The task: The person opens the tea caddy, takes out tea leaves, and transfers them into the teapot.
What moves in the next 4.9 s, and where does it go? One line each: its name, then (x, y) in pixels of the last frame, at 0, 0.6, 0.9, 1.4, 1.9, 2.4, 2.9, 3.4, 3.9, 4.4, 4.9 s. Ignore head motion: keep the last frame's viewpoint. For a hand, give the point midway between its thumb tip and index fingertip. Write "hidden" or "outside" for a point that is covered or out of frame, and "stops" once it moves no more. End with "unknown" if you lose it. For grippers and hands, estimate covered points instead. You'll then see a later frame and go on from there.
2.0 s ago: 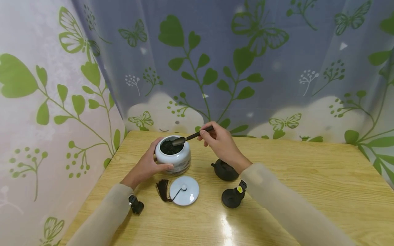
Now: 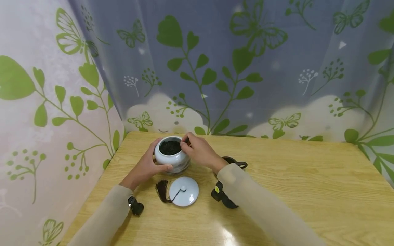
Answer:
dark wooden tea scoop: (182, 144) (184, 145) (185, 144) (188, 141) (192, 138) (203, 135) (215, 137) (225, 140) (237, 144) (244, 152) (246, 158)
right hand: (182, 143) (185, 141) (188, 139) (193, 136) (199, 133) (210, 131) (222, 132) (232, 135) (243, 139) (249, 146) (250, 152)

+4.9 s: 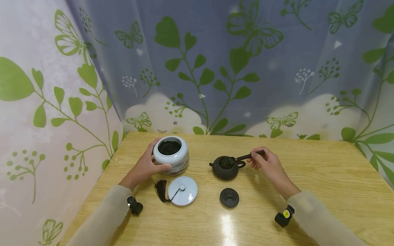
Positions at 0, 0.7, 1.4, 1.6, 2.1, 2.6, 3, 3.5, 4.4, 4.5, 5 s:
dark wooden tea scoop: (244, 157) (242, 158) (241, 158) (242, 157) (243, 157) (244, 158) (244, 157) (247, 156) (266, 157) (267, 157) (272, 163)
right hand: (248, 151) (246, 153) (245, 155) (246, 154) (248, 153) (249, 154) (249, 154) (253, 153) (272, 154) (273, 155) (276, 160)

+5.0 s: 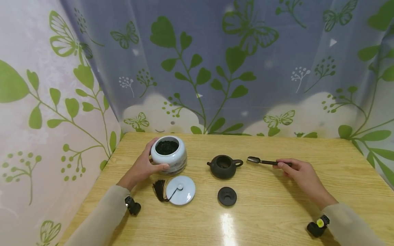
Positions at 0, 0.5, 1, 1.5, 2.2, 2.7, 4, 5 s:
dark wooden tea scoop: (269, 162) (271, 165) (270, 168) stops
right hand: (273, 159) (274, 162) (274, 170) (273, 172) (274, 172) (270, 165) (244, 170) (226, 191)

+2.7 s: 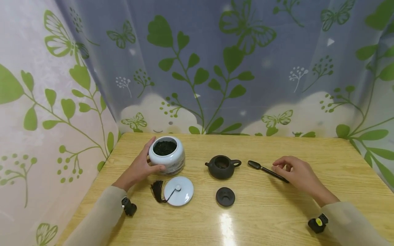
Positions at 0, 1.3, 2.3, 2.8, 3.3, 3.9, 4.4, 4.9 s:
small black teapot lid: (225, 197) (225, 197) (225, 197) (225, 196) (226, 193) (231, 180) (229, 170) (224, 163)
left hand: (162, 149) (166, 174) (203, 167) (210, 161) (214, 159) (217, 160) stops
right hand: (268, 165) (242, 170) (224, 191) (224, 192) (225, 188) (230, 177) (229, 166) (225, 160)

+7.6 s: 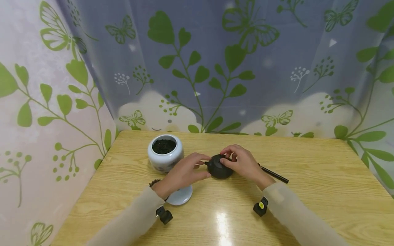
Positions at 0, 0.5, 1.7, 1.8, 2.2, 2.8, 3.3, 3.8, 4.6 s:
white ceramic caddy lid with tassel: (179, 193) (179, 193) (179, 193) (179, 193) (179, 193) (176, 190) (173, 189) (171, 182) (167, 162)
left hand: (210, 164) (196, 168) (153, 157) (153, 155) (157, 149) (162, 148) stops
right hand: (219, 156) (209, 159) (184, 181) (184, 182) (181, 186) (177, 185) (176, 183) (175, 176) (174, 158)

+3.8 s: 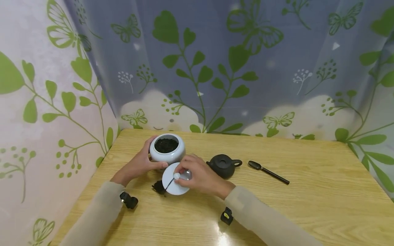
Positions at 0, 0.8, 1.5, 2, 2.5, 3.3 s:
white ceramic caddy lid with tassel: (177, 179) (175, 159) (169, 148) (167, 143) stops
right hand: (177, 175) (176, 157) (170, 146) (168, 138) stops

